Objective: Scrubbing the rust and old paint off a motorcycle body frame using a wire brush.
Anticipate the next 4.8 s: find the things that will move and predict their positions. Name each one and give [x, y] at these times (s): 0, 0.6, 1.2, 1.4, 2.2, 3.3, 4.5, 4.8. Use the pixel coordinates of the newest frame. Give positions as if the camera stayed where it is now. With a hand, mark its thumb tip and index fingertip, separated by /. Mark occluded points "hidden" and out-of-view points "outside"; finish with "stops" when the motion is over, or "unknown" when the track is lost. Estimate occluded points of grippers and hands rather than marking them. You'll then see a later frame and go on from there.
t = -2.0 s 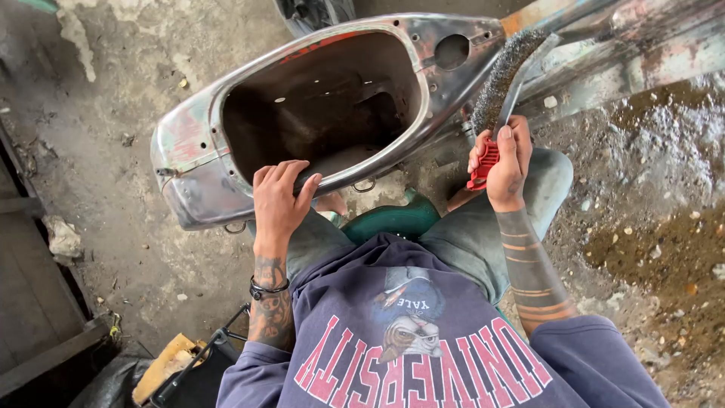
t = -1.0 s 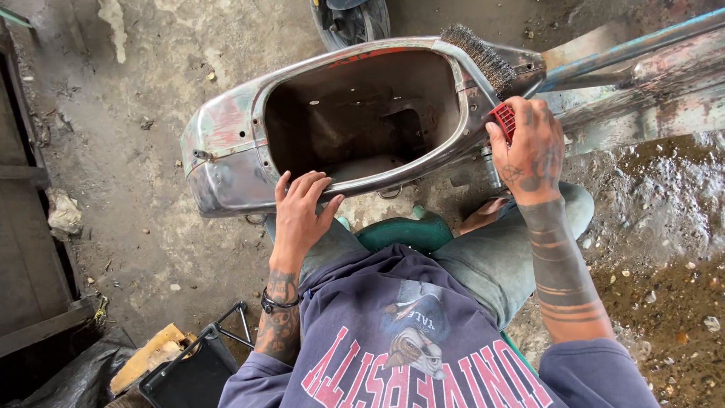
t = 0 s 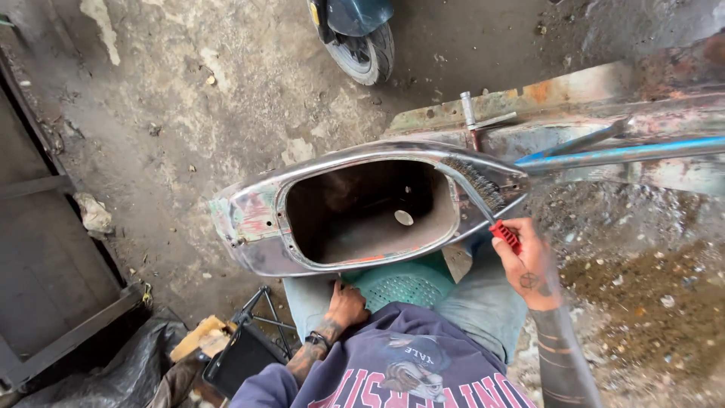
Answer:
wire brush with red handle: [481, 207] [480, 196] [486, 192] [479, 203] [464, 235] [451, 250] [461, 233] [465, 228]
green plastic chair: [402, 290] [400, 283] [385, 272] [405, 270] stops
left hand: [365, 312]/[359, 305] [375, 287]/[374, 286] [436, 278]/[436, 272] [437, 284]/[440, 265] [395, 271]/[383, 258] [401, 268]/[381, 257] [366, 166]/[344, 158] [371, 167]/[348, 158]
right hand: [496, 238]/[506, 223] [496, 225]/[503, 212] [493, 227]/[496, 217] [490, 231]/[492, 218] [468, 255]/[471, 236] [459, 275]/[452, 262] [484, 255]/[483, 238] [474, 252]/[470, 229]

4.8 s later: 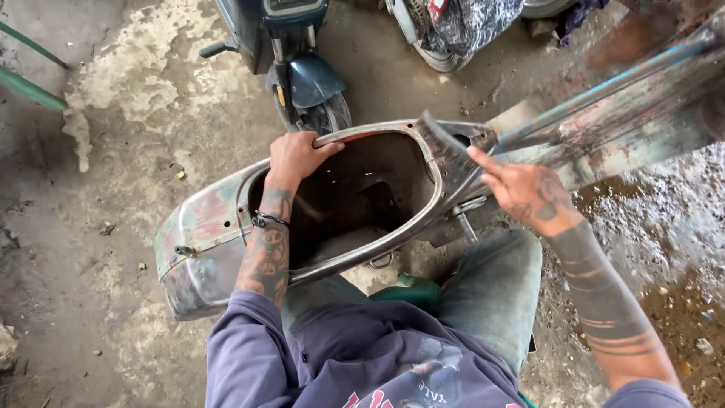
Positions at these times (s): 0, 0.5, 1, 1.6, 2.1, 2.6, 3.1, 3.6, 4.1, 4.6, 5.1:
wire brush with red handle: [462, 148] [431, 137] [406, 106] [368, 105] [428, 108] [421, 132] [463, 145] [477, 132] [470, 137] [452, 147] [447, 154]
right hand: [483, 179]/[468, 145] [454, 165]/[439, 131] [431, 128]/[419, 95] [391, 113]/[381, 93] [434, 142]/[428, 118] [439, 152]/[432, 125] [486, 169]/[483, 142] [483, 165]/[481, 137] [478, 179]/[474, 148] [466, 182]/[459, 149] [466, 181]/[461, 146]

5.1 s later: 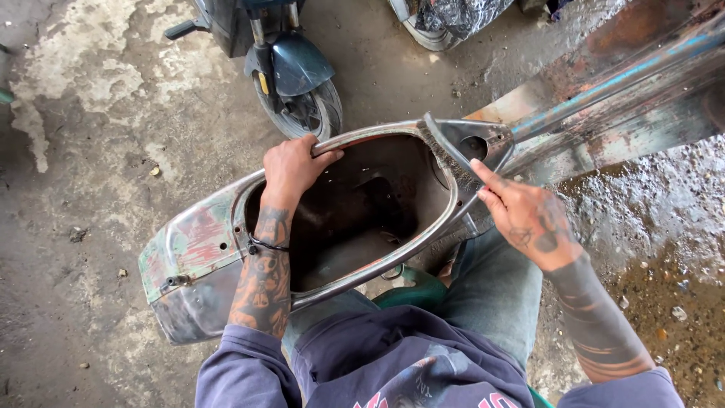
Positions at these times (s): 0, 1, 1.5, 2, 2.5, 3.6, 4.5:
wire brush with red handle: [463, 162] [469, 140] [460, 134] [449, 121] [451, 133] [477, 175] [481, 140]
right hand: [484, 191]/[478, 154] [481, 179]/[476, 143] [472, 168]/[467, 135] [455, 158]/[456, 121] [460, 167]/[461, 130] [478, 198]/[481, 163] [490, 170]/[493, 137]

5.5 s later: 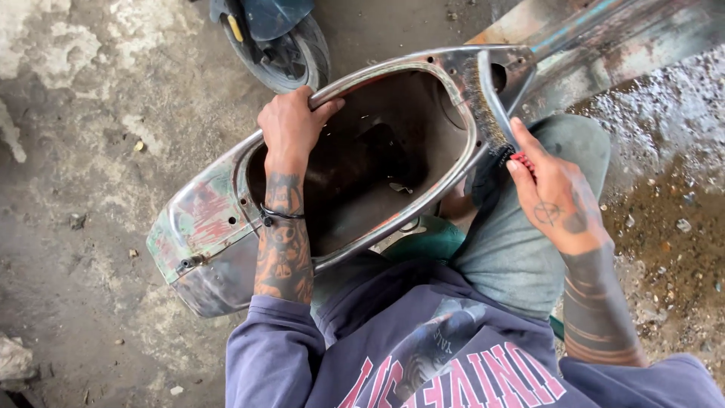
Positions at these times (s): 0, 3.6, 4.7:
wire brush with red handle: [501, 119] [491, 89] [491, 89]

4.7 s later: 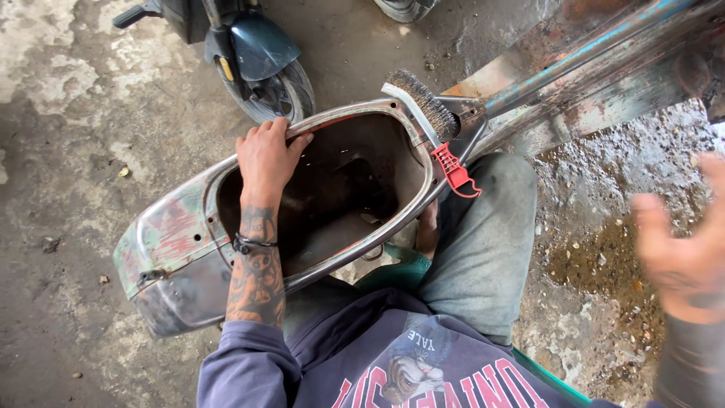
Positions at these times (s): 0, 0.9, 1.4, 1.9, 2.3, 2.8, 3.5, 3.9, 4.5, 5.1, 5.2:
wire brush with red handle: [432, 130] [431, 141] [431, 138] [468, 148] [474, 158] [481, 157] [472, 158] [475, 162] [505, 137] [493, 148] [462, 187]
left hand: [307, 136]/[285, 134] [308, 152]/[284, 125] [383, 264]/[365, 241] [384, 269]/[364, 258] [389, 267]/[367, 254] [389, 267]/[365, 252] [389, 269]/[368, 250] [388, 267]/[365, 253] [391, 261]/[365, 256] [319, 140]/[292, 124] [314, 129]/[288, 130]
right hand: [618, 210]/[663, 182] [436, 208]/[447, 171] [447, 194]/[452, 169] [497, 201]/[501, 179] [504, 215]/[507, 194] [512, 217]/[516, 197] [514, 209]/[514, 188] [506, 208]/[500, 195] [530, 191]/[527, 178] [518, 193]/[513, 176] [513, 205]/[506, 183]

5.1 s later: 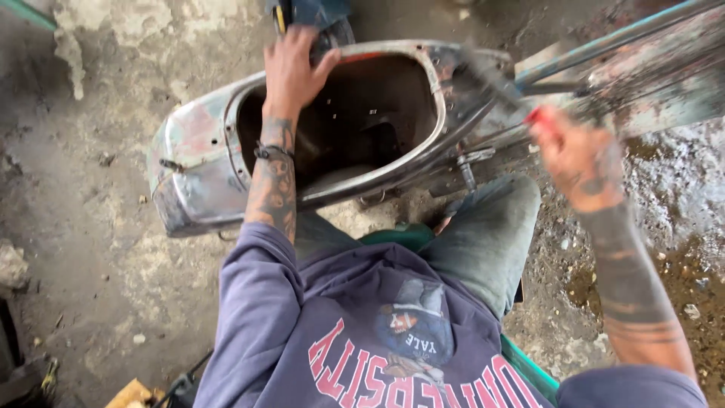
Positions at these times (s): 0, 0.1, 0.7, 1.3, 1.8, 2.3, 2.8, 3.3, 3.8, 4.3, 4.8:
wire brush with red handle: [513, 100] [474, 137] [474, 138] [491, 116] [467, 80] [448, 38] [459, 105] [458, 118] [440, 52] [450, 78] [456, 121]
left hand: [341, 50]/[320, 30] [341, 45]/[318, 44] [340, 51]/[315, 57] [340, 54]/[316, 59] [338, 55]/[314, 61] [334, 51]/[317, 51] [331, 58]/[313, 56] [331, 61]/[313, 58] [324, 61]/[308, 50] stops
right hand: [525, 134]/[525, 120] [518, 148]/[517, 128] [513, 149]/[515, 132] [513, 139]/[516, 133] [474, 118]/[487, 90] [454, 87]/[455, 41] [462, 146]/[469, 104] [464, 164]/[471, 121] [445, 98]/[451, 54] [455, 125]/[462, 85] [458, 167]/[469, 123]

